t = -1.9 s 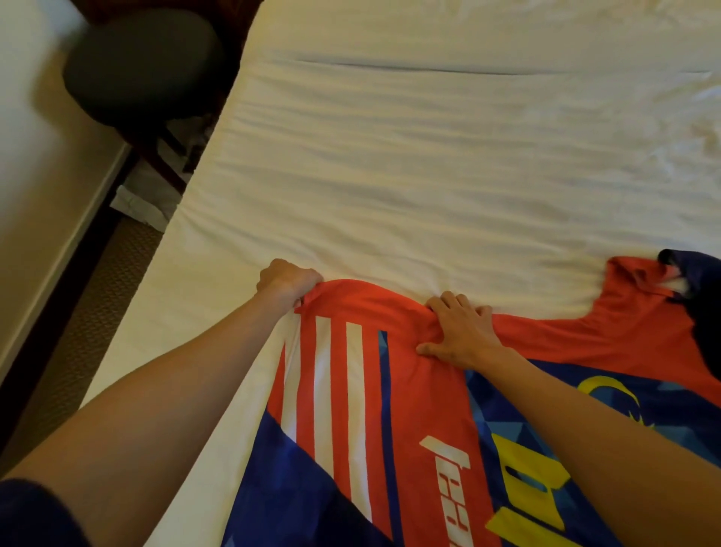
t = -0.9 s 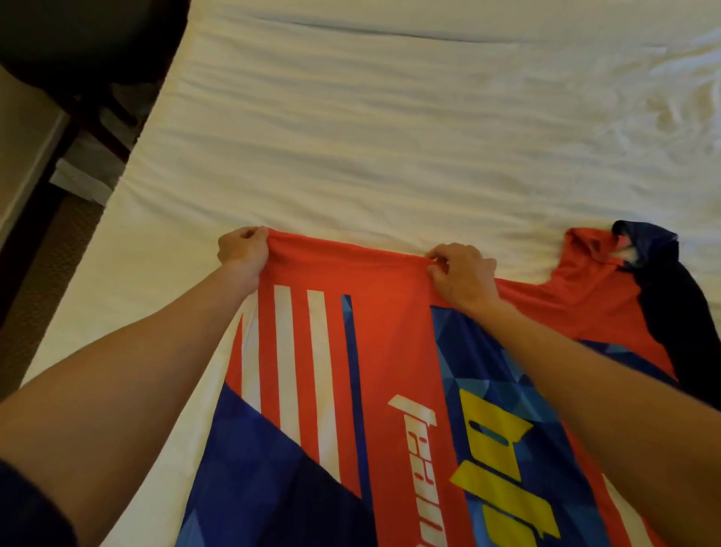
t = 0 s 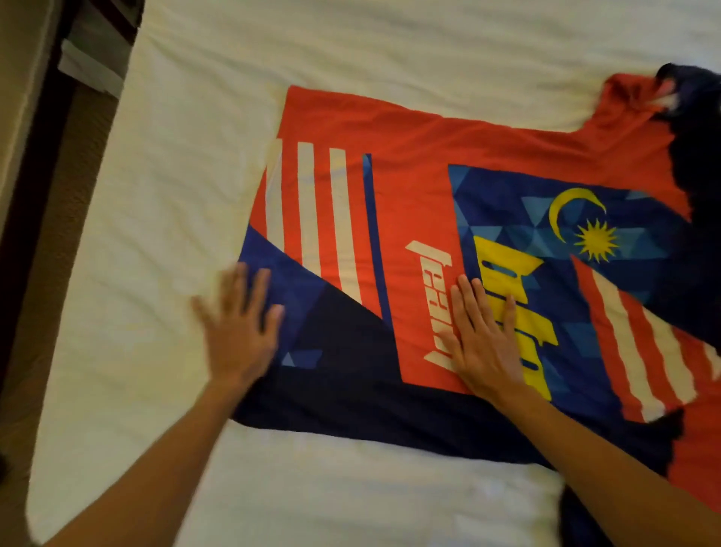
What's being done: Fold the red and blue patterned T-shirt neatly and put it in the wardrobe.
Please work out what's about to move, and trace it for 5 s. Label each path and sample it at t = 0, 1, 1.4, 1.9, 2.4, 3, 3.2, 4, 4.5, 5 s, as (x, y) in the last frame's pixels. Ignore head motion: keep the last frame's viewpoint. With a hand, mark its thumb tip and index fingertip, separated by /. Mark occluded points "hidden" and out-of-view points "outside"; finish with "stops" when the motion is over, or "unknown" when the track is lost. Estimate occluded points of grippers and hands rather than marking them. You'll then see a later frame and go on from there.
red and blue patterned T-shirt: (473, 288) (462, 300) (491, 314) (498, 311) (523, 291) (495, 274) (489, 271) (493, 269) (476, 272) (474, 267)
left hand: (274, 307)/(258, 274) (555, 411)/(545, 366) (539, 442)/(527, 393) (546, 472)/(566, 446) (585, 334)/(575, 328) (575, 326)/(576, 326) (580, 328)/(573, 328) (332, 389)/(339, 352) (259, 283)/(253, 284) (241, 279)/(243, 284)
right hand: (446, 327)/(458, 288) (708, 436)/outside (720, 501)/outside (680, 533)/outside outside outside outside (438, 367)/(432, 341) (425, 320)/(433, 302) (440, 305)/(436, 292)

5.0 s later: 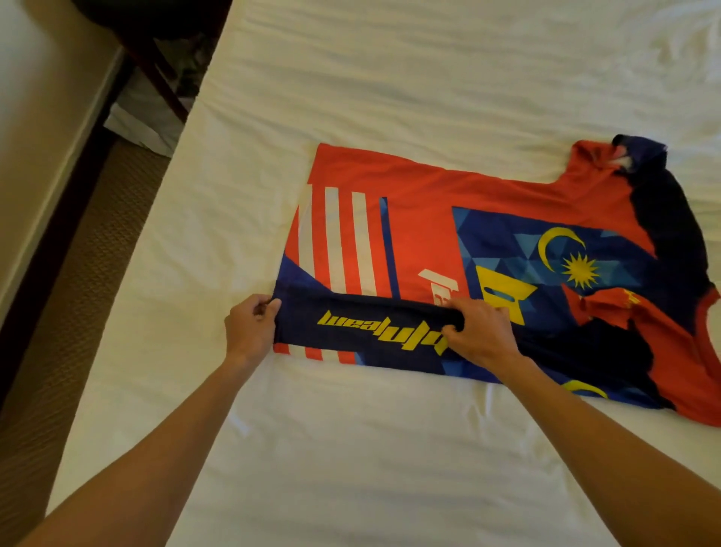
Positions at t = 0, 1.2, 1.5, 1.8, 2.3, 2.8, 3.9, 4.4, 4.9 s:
red and blue patterned T-shirt: (479, 288) (493, 281) (490, 279) (491, 280) (488, 280) (502, 279) (492, 281) (520, 277) (504, 281)
left hand: (275, 298)/(275, 303) (517, 377)/(526, 332) (521, 328)/(512, 302) (499, 330)/(499, 307) (587, 378)/(586, 375) (580, 390)/(595, 370) (585, 247)/(579, 258) (598, 323)/(624, 311) (589, 376)/(591, 372)
right hand: (450, 323)/(445, 313) (652, 319)/(674, 282) (640, 370)/(642, 346) (597, 329)/(581, 292) (698, 398)/(719, 386) outside (666, 261)/(668, 261) (703, 346)/(702, 333) (706, 387)/(690, 362)

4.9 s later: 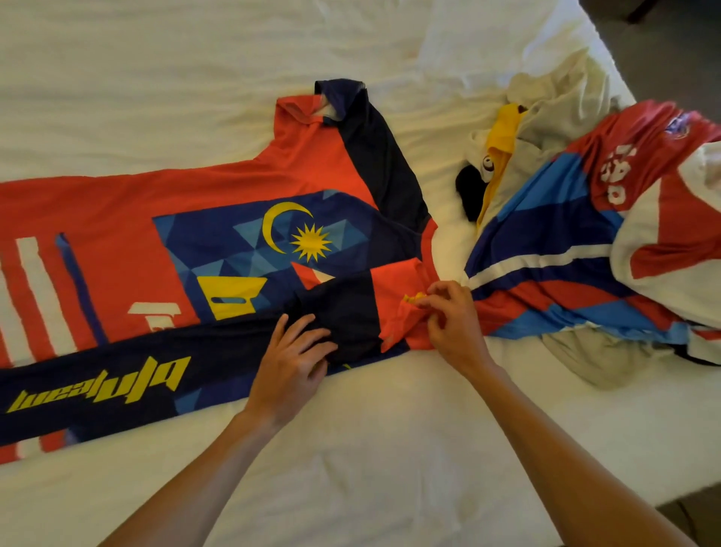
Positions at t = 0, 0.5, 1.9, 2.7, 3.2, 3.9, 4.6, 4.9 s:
red and blue patterned T-shirt: (203, 293) (206, 291) (203, 295) (206, 280) (207, 282) (222, 286) (207, 309) (210, 308)
left hand: (324, 355)/(332, 348) (325, 367)/(335, 351) (127, 387)/(129, 348) (204, 185)/(211, 169) (214, 186)/(212, 176) (238, 266)/(241, 266) (240, 298)/(241, 293) (239, 304)/(240, 286)
right hand: (436, 318)/(416, 301) (449, 326)/(438, 325) (209, 370)/(215, 328) (301, 148)/(292, 113) (337, 126)/(330, 123) (355, 257)/(352, 258) (340, 303)/(355, 297) (307, 275)/(321, 276)

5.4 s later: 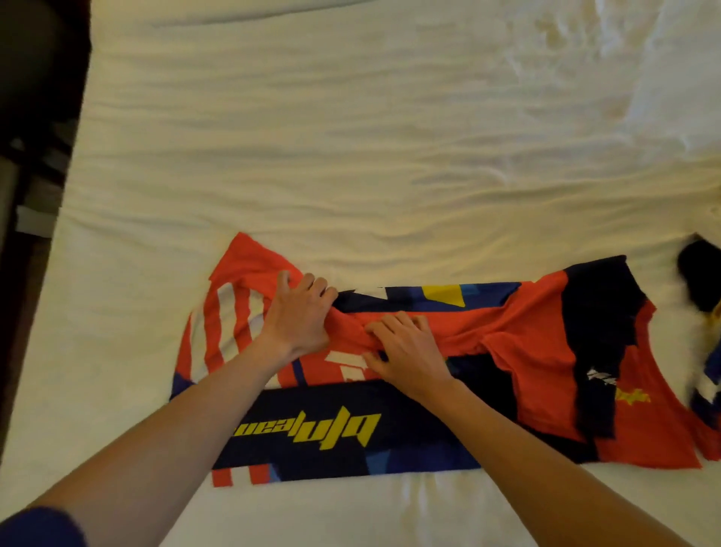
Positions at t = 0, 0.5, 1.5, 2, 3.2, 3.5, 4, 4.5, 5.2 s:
red and blue patterned T-shirt: (417, 378) (405, 376) (399, 382) (396, 383) (404, 379) (401, 378) (415, 385) (414, 390) (424, 390)
left hand: (321, 325)/(328, 296) (228, 336)/(226, 319) (206, 315)/(197, 326) (184, 349)/(180, 357) (226, 360)/(200, 335) (429, 372)/(423, 351) (426, 369)/(421, 367) (547, 463)/(543, 433) (541, 462)/(550, 453)
right hand: (367, 353)/(373, 337) (356, 358)/(357, 343) (295, 370)/(288, 358) (313, 384)/(303, 361) (412, 360)/(426, 318) (501, 387)/(519, 353) (624, 413)/(604, 394) (587, 491)/(590, 428) (631, 461)/(602, 444)

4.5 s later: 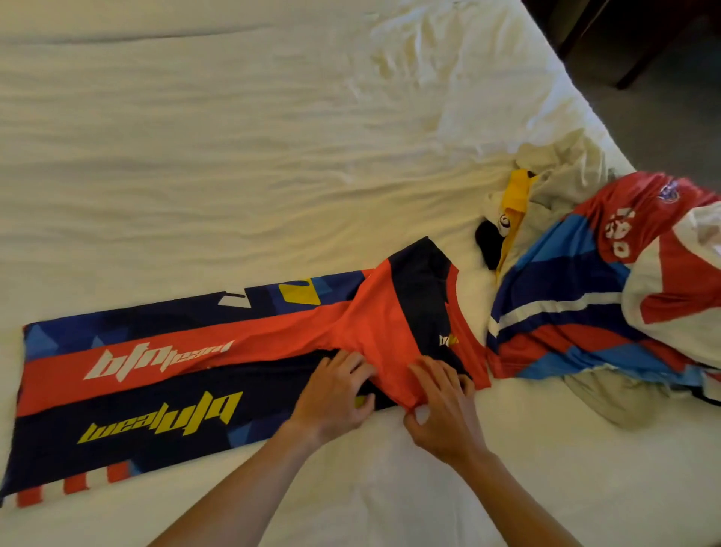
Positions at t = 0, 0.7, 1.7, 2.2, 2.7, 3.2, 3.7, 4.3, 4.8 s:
red and blue patterned T-shirt: (265, 361) (267, 357) (269, 354) (266, 361) (277, 360) (255, 365) (249, 366) (308, 356) (325, 359)
left hand: (371, 400)/(372, 378) (370, 402)/(379, 394) (352, 309)/(355, 317) (361, 332)/(349, 301) (269, 341)/(256, 310) (123, 362)/(132, 330) (49, 334)/(47, 333) (255, 281)/(231, 299) (262, 289)/(266, 289)
right hand: (411, 420)/(411, 369) (417, 381)/(418, 379) (435, 300)/(435, 282) (401, 330)/(402, 299) (337, 343)/(338, 312) (225, 363)/(242, 328) (49, 485)/(48, 469) (273, 416)/(271, 412) (291, 412)/(290, 428)

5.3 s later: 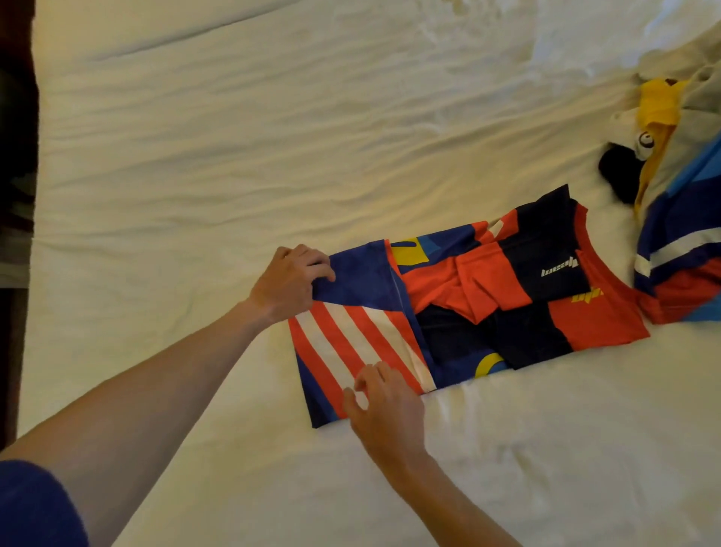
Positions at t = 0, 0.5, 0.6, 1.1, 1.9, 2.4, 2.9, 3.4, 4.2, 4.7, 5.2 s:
red and blue patterned T-shirt: (456, 310) (446, 316) (412, 330) (435, 313) (464, 306) (461, 313) (425, 334) (420, 361) (421, 395) stops
left hand: (303, 286)/(327, 280) (268, 311)/(268, 320) (225, 321)/(228, 327) (402, 228)/(403, 230) (475, 207)/(470, 206) (469, 224)/(441, 238) (354, 298)/(353, 314) (361, 394)/(368, 400) (328, 360)/(327, 363) (394, 410)/(375, 373) (348, 427)/(314, 406)
right hand: (343, 386)/(357, 382) (307, 411)/(313, 425) (277, 432)/(279, 442) (472, 360)/(475, 371) (571, 336)/(562, 337) (488, 347)/(478, 361) (491, 301)/(481, 303) (507, 374)/(510, 402) (493, 327)/(499, 335) (448, 408)/(444, 365) (503, 394)/(515, 351)

